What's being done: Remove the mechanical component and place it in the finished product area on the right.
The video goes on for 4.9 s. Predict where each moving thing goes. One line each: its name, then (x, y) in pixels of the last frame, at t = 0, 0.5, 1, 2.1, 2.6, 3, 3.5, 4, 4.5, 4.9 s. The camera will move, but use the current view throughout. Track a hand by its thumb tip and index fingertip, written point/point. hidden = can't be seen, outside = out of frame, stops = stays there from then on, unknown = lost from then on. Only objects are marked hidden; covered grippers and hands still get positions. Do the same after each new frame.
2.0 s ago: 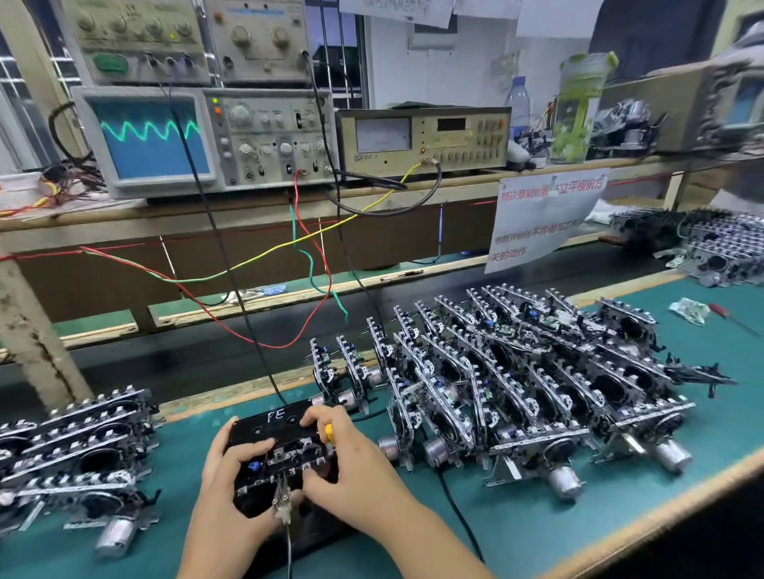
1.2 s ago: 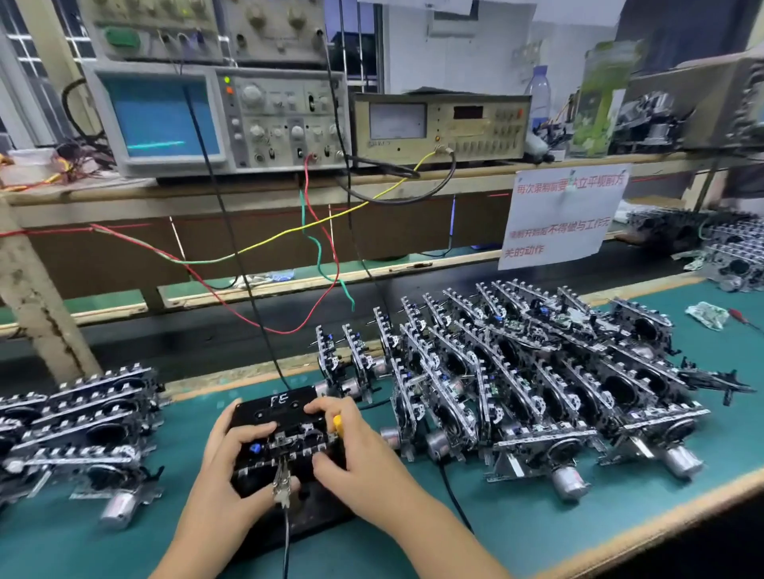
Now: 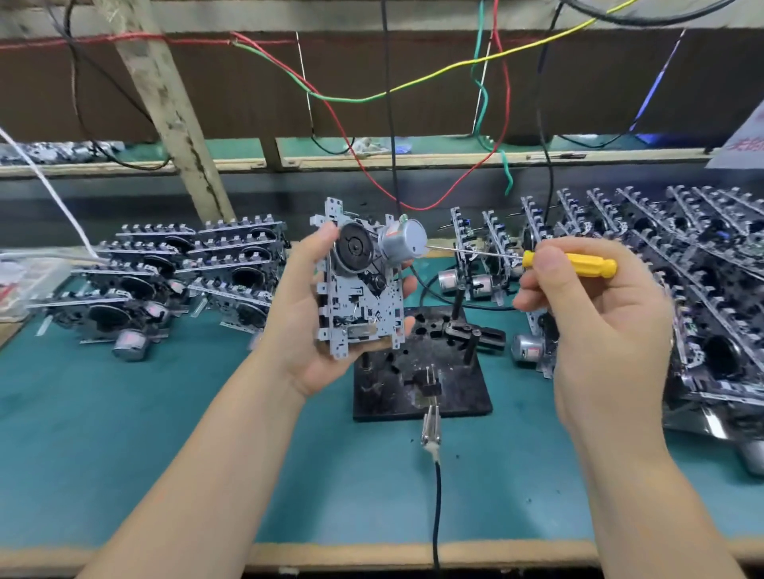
yellow-handled screwdriver: (537, 260) (511, 276) (516, 268) (522, 272) (525, 279) (524, 281) (523, 281) (521, 280) (569, 305) (559, 289)
metal cassette deck mechanism: (364, 281) (358, 299) (369, 293) (375, 292) (381, 295) (381, 295) (382, 295) (380, 287) (450, 317) (446, 328)
left hand: (338, 229)/(399, 240) (345, 263)/(391, 261) (376, 275)/(382, 250) (390, 278)/(389, 253) (388, 282)/(394, 255) (395, 283)/(393, 256) (394, 280)/(389, 250) (398, 279)/(383, 241) (461, 343)/(464, 243) (452, 352)/(458, 258)
right hand: (546, 251)/(544, 253) (515, 264)/(513, 272) (532, 247)/(530, 272) (535, 255)/(537, 272) (538, 265)/(537, 279) (537, 265)/(536, 283) (540, 262)/(539, 286) (536, 262)/(539, 288) (580, 257)/(559, 278) (535, 283)/(509, 293)

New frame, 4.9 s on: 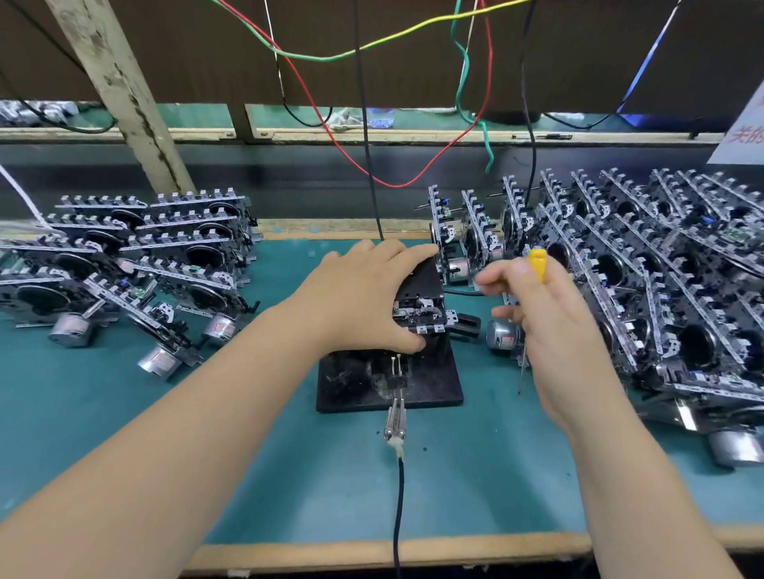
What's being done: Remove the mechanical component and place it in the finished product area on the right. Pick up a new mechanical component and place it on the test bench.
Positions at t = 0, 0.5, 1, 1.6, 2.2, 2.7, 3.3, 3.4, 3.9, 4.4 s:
yellow-handled screwdriver: (536, 275) (461, 273) (451, 268) (453, 310) (447, 317) (448, 307) stops
metal cassette deck mechanism: (418, 314) (391, 312) (386, 312) (390, 312) (390, 322) (389, 315) stops
black cassette tape marked FE: (418, 282) (389, 275) (386, 276) (383, 275) (384, 280) (385, 276) stops
metal test probe clip with black cable: (395, 424) (395, 424) (395, 424) (395, 362) (393, 363) (390, 364) (388, 356) stops
left hand: (423, 340)/(433, 240) (339, 355)/(350, 227) (343, 349)/(340, 233) (401, 362)/(382, 299) (365, 370)/(359, 292) (393, 349)/(380, 292) (399, 360)/(388, 299) (401, 361)/(388, 299) (409, 371)/(389, 300) (403, 365)/(391, 302)
right hand: (510, 268)/(483, 278) (434, 337)/(438, 274) (428, 338)/(444, 284) (425, 345)/(411, 284) (427, 311)/(432, 330) (404, 339)/(408, 277) (411, 327)/(417, 281) stops

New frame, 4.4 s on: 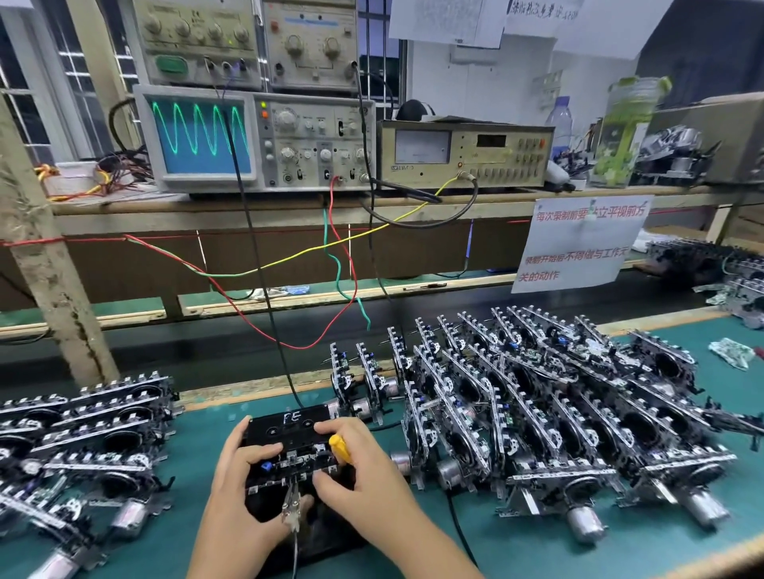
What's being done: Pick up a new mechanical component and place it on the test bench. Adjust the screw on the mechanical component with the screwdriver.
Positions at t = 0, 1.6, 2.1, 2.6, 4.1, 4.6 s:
yellow-handled screwdriver: (340, 449) (337, 455) (308, 457) (455, 318) (742, 357) (438, 344)
metal cassette deck mechanism: (294, 463) (292, 450) (283, 451) (406, 342) (727, 406) hidden
black cassette tape marked FE: (290, 429) (282, 406) hidden hidden hidden outside
left hand: (313, 512)/(292, 452) (294, 414)/(280, 381) unknown
right hand: (314, 470)/(312, 429) (306, 495)/(325, 454) (322, 463)/(310, 451) (407, 354)/(435, 334) (717, 383)/(739, 380) (418, 357)/(415, 339)

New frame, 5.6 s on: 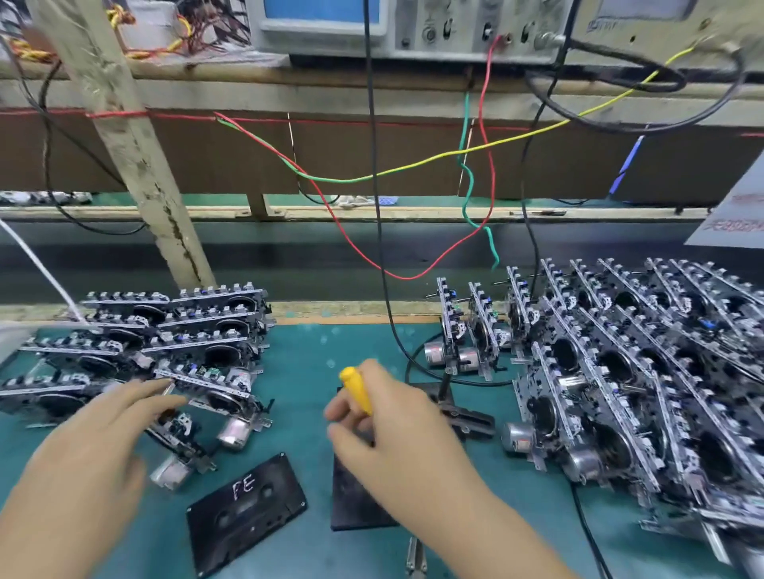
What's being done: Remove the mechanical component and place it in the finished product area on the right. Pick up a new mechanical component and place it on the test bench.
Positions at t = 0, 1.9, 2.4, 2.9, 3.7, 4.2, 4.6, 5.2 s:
yellow-handled screwdriver: (357, 393) hidden hidden (540, 470) (462, 372) (456, 372) (434, 366) (440, 360)
metal cassette deck mechanism: (173, 439) hidden hidden outside (417, 482) (414, 436) (391, 428) (396, 423)

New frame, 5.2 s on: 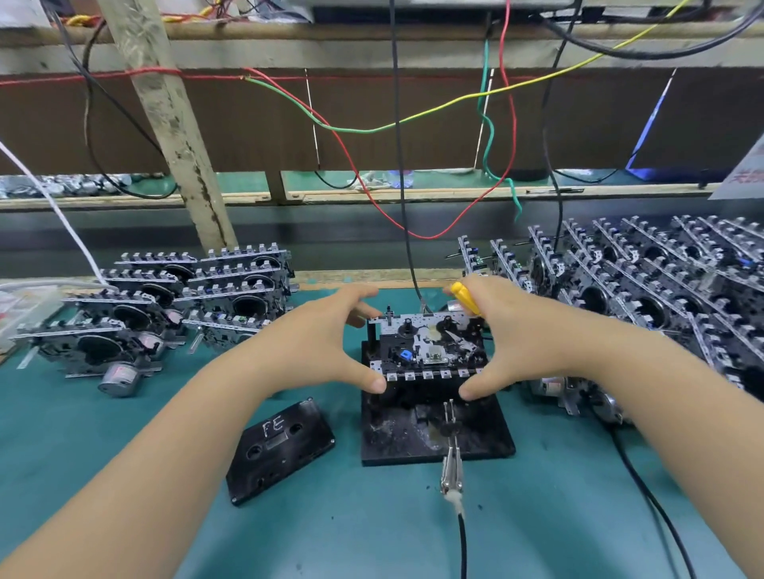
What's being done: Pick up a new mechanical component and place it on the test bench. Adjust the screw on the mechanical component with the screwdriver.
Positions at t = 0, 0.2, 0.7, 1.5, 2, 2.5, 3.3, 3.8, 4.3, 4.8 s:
yellow-handled screwdriver: (467, 300) (488, 292) (488, 302) (496, 303) (514, 293) (523, 324) (527, 325) (528, 333) (528, 342) (525, 335)
black cassette tape marked FE: (279, 449) (279, 449) (315, 420) (425, 292) (447, 317) (444, 312) (432, 318) stops
metal cassette deck mechanism: (426, 346) (428, 347) (425, 349) (432, 350) (447, 358) (442, 357) (439, 357) stops
metal test probe clip with black cable: (452, 472) (452, 472) (452, 472) (452, 472) (452, 472) (452, 472) (452, 472) (448, 434) (445, 399) (445, 402)
left hand: (384, 385)/(382, 285) (385, 385)/(382, 285) (362, 430)/(353, 331) (420, 324)/(428, 286) (448, 349)/(455, 313) (463, 377)/(460, 320) (416, 373)/(442, 314) (453, 407)/(440, 327) (453, 399)/(432, 315) (453, 399)/(438, 332)
right hand: (458, 395)/(457, 309) (482, 383)/(488, 313) (480, 389)/(485, 319) (479, 386)/(475, 320) (486, 340)/(466, 294) (475, 331)/(481, 329) (477, 332)/(486, 323) (475, 350)/(485, 346) (473, 364)/(480, 355) (486, 357)/(464, 344)

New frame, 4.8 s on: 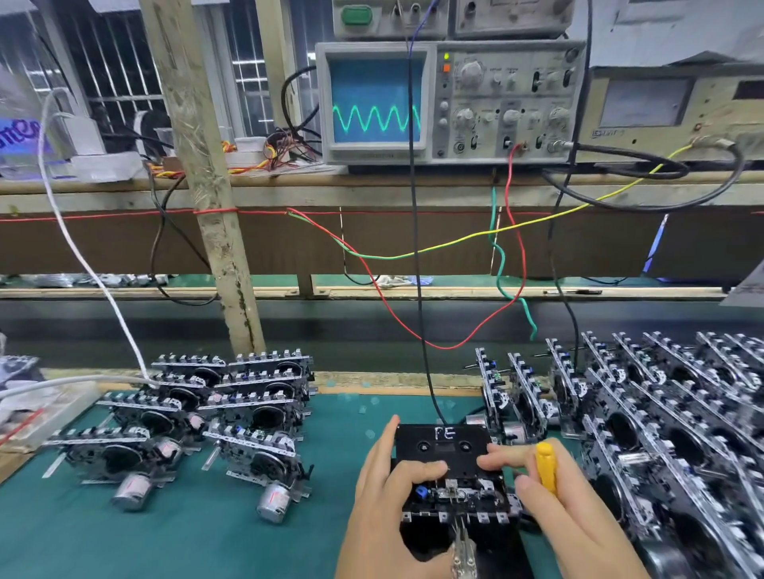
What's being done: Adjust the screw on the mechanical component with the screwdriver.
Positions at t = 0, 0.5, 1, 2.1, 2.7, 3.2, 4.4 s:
yellow-handled screwdriver: (548, 473) (527, 418) (476, 429) (478, 426) (458, 419) (468, 411) (467, 423)
left hand: (473, 548)/(455, 467) (463, 541)/(453, 473) (465, 545)/(450, 468) (467, 541)/(448, 468) (465, 543)/(452, 475) (473, 563)/(454, 478) (464, 546)/(452, 476)
right hand: (508, 493)/(483, 479) (519, 406)/(516, 410) (456, 431)/(470, 426) (455, 425)/(473, 423) (433, 424)/(439, 382) (451, 408)/(462, 387) (454, 416)/(461, 396)

